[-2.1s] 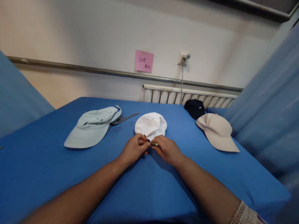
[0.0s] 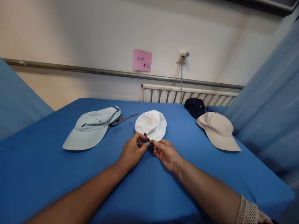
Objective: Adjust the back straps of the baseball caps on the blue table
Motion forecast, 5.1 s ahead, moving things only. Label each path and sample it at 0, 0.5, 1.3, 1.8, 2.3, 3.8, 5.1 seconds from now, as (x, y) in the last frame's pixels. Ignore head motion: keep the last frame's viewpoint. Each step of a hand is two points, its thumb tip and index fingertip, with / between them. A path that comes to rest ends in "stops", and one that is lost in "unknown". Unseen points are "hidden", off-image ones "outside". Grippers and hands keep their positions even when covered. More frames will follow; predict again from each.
left hand: (149, 143)/(147, 140) (155, 144)/(154, 145) (151, 140)/(150, 143) (153, 141)/(151, 143) (153, 142)/(151, 142) (153, 144)/(152, 142) (141, 134)/(138, 133)

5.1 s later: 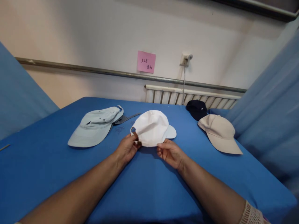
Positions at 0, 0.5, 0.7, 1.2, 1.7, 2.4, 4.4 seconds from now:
white CK baseball cap: (152, 129) (147, 135) (146, 135) (149, 137) (147, 135) (144, 138) (146, 131)
left hand: (143, 133)/(141, 133) (128, 127)/(124, 122) (132, 128)/(128, 124) (138, 140)/(137, 141) (133, 132)/(133, 135) (123, 121)/(123, 123) (125, 123)/(123, 121)
right hand: (157, 146)/(158, 143) (161, 139)/(161, 142) (163, 136)/(164, 139) (167, 135)/(167, 135) (169, 135)/(172, 131) (169, 135)/(171, 132) (171, 133)/(171, 134)

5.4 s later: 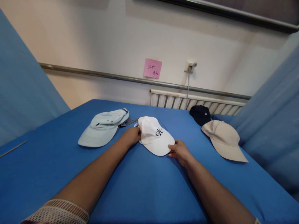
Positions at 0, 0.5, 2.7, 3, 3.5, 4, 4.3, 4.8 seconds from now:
white CK baseball cap: (154, 135) (153, 129) (180, 110) (181, 111) (182, 111) stops
light blue baseball cap: (103, 127) (103, 127) (103, 127) (103, 127) (103, 127) (103, 127) (100, 125) (112, 113)
left hand: (141, 137)/(140, 137) (135, 128)/(134, 128) (142, 132)/(141, 134) (142, 132)/(141, 134) (140, 133)/(140, 135) (135, 130)/(137, 128) (115, 123)/(112, 117) (109, 116)/(111, 113)
right hand: (168, 146)/(169, 141) (170, 144)/(173, 139) (184, 115)/(183, 116) unknown

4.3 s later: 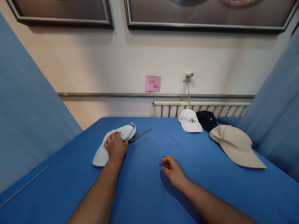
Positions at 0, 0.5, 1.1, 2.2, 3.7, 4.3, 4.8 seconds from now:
light blue baseball cap: (112, 142) (123, 130) (161, 144) hidden (164, 139) (164, 144) (166, 145)
left hand: (125, 139)/(122, 134) (120, 134)/(122, 131) (152, 143)/(154, 142) unknown
right hand: (165, 169)/(161, 162) (171, 153)/(171, 151) (186, 139)/(186, 139) (175, 146)/(175, 146) (176, 149)/(176, 146) (179, 147)/(180, 147) (177, 149)/(179, 149)

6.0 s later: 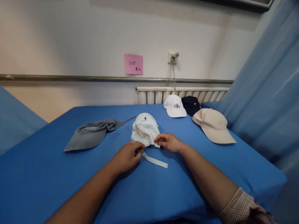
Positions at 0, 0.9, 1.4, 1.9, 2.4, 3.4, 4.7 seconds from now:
left hand: (142, 154)/(148, 153) (148, 144)/(148, 147) (146, 142)/(145, 141) (145, 143)/(144, 147) (146, 144)/(144, 148) (147, 145)/(145, 149) (148, 148)/(146, 154)
right hand: (158, 145)/(155, 143) (164, 149)/(154, 149) (153, 150)/(152, 147) (151, 147)/(151, 143) (152, 149)/(152, 145) (155, 152)/(152, 151) (152, 150)/(151, 145)

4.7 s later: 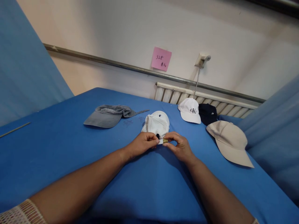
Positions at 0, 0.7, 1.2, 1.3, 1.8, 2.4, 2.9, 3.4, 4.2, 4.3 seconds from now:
left hand: (161, 142)/(157, 147) (159, 143)/(157, 146) (160, 142)/(156, 146) (160, 141)/(157, 146) (159, 141)/(157, 144) (161, 143)/(159, 145) (161, 143)/(159, 145) (161, 143)/(158, 146) (157, 139)/(152, 135) (157, 138)/(153, 135)

